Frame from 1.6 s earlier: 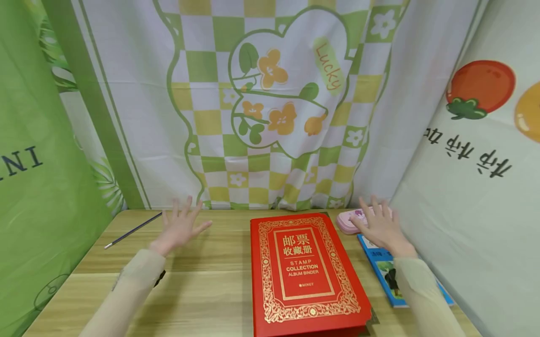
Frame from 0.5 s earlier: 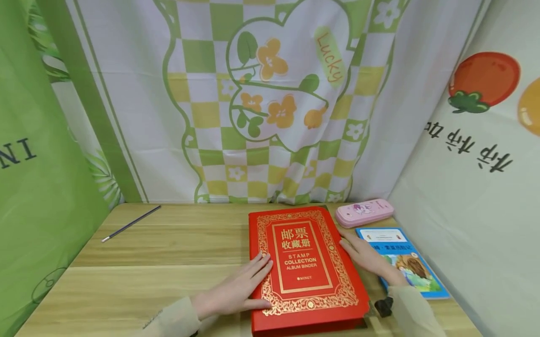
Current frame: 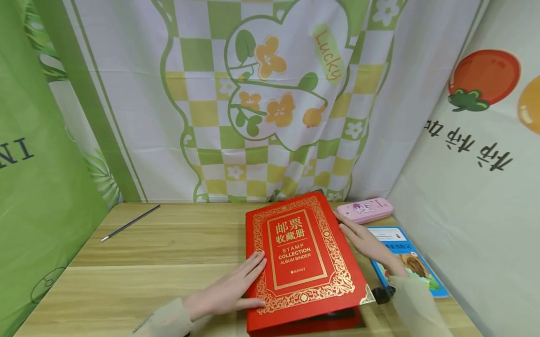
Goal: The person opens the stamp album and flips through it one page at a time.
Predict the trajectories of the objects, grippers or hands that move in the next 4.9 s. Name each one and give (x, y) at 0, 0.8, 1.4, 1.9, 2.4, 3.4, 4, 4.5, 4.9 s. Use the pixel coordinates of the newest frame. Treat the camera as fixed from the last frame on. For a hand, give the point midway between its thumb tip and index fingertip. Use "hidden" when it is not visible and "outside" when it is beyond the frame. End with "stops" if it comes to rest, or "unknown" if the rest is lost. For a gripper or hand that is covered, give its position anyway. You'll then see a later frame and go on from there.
red stamp album: (302, 260) (282, 257) (266, 263) (247, 264) (242, 269) (240, 275) stops
left hand: (271, 278) (270, 233) (266, 206) (252, 201) (205, 205) (136, 259) (141, 269) (144, 272) (155, 266)
right hand: (339, 217) (298, 187) (268, 182) (256, 184) (289, 208) (323, 248) stops

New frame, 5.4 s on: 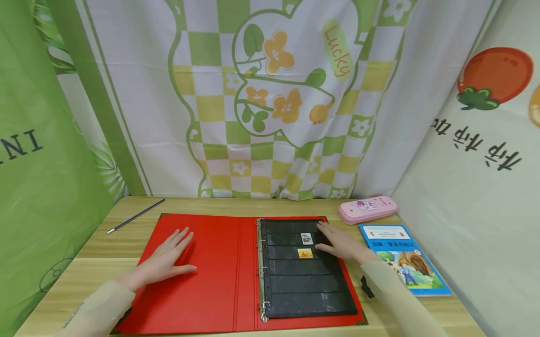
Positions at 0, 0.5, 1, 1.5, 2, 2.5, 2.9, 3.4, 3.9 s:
black album page with white and orange stamps: (305, 267) (305, 267) (305, 267) (305, 267) (304, 267) (305, 266) (305, 264) (306, 257) (298, 246)
left hand: (199, 250) (235, 262) (242, 265) (242, 266) unknown
right hand: (320, 234) (319, 231) (318, 230) (319, 231) (318, 231) (322, 228) (333, 235) (329, 218) (312, 198)

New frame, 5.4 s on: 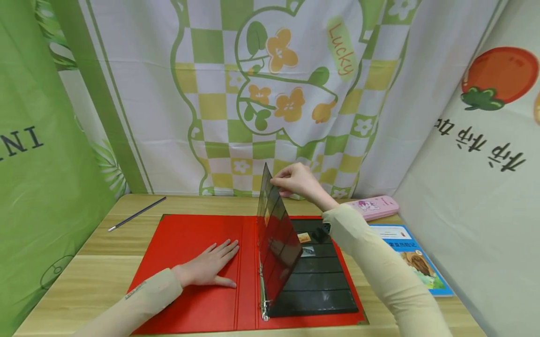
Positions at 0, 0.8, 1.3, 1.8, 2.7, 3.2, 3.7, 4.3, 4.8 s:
black album page with white and orange stamps: (278, 236) (273, 244) (267, 244) (242, 244) (217, 263) stops
left hand: (242, 264) (276, 222) (270, 221) (233, 227) (181, 273) (183, 282) (192, 275) (212, 269) (214, 271)
right hand: (276, 182) (264, 182) (262, 182) (277, 188) (312, 224) (316, 228) stops

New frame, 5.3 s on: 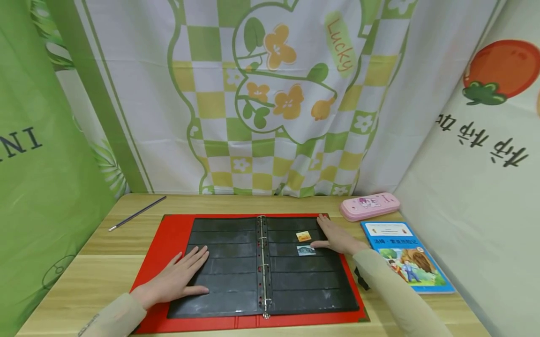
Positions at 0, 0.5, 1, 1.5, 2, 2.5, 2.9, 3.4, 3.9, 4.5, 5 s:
black album page with orange and gray-blue stamps: (306, 264) (307, 264) (307, 263) (307, 260) (309, 253) (298, 241) (284, 236) (271, 235) (265, 240) (247, 243) (221, 251)
right hand: (317, 229) (316, 230) (320, 224) (336, 230) (329, 207) (312, 187) (292, 180) (274, 178) (266, 178) (270, 179) (296, 213)

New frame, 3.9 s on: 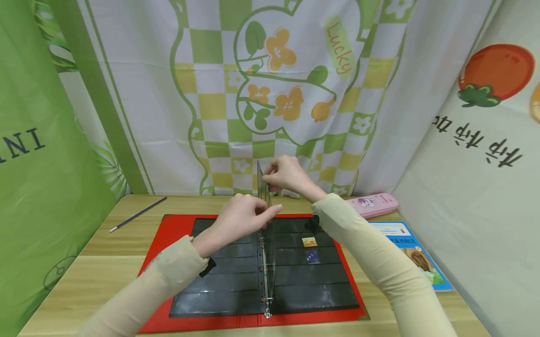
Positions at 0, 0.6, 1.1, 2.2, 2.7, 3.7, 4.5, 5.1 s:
black album page with orange and gray-blue stamps: (267, 239) (252, 241) (227, 247) (222, 261) stops
left hand: (277, 217) (243, 217) (201, 237) (184, 276) (198, 262) unknown
right hand: (267, 178) (271, 179) (296, 213) (316, 230) (318, 231) (319, 230) (319, 228) (333, 228)

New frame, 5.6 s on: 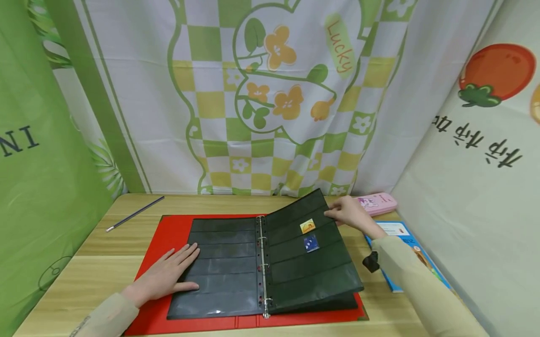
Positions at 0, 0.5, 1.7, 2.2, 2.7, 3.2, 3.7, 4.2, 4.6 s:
black album page with orange and dark blue stamps: (310, 253) (302, 242) (277, 238) (272, 243) (255, 244) (231, 245) (216, 257) (216, 264) (219, 266)
right hand: (328, 212) (315, 190) (272, 179) (262, 180) (264, 177) (289, 212) (308, 227) (314, 229) (314, 232)

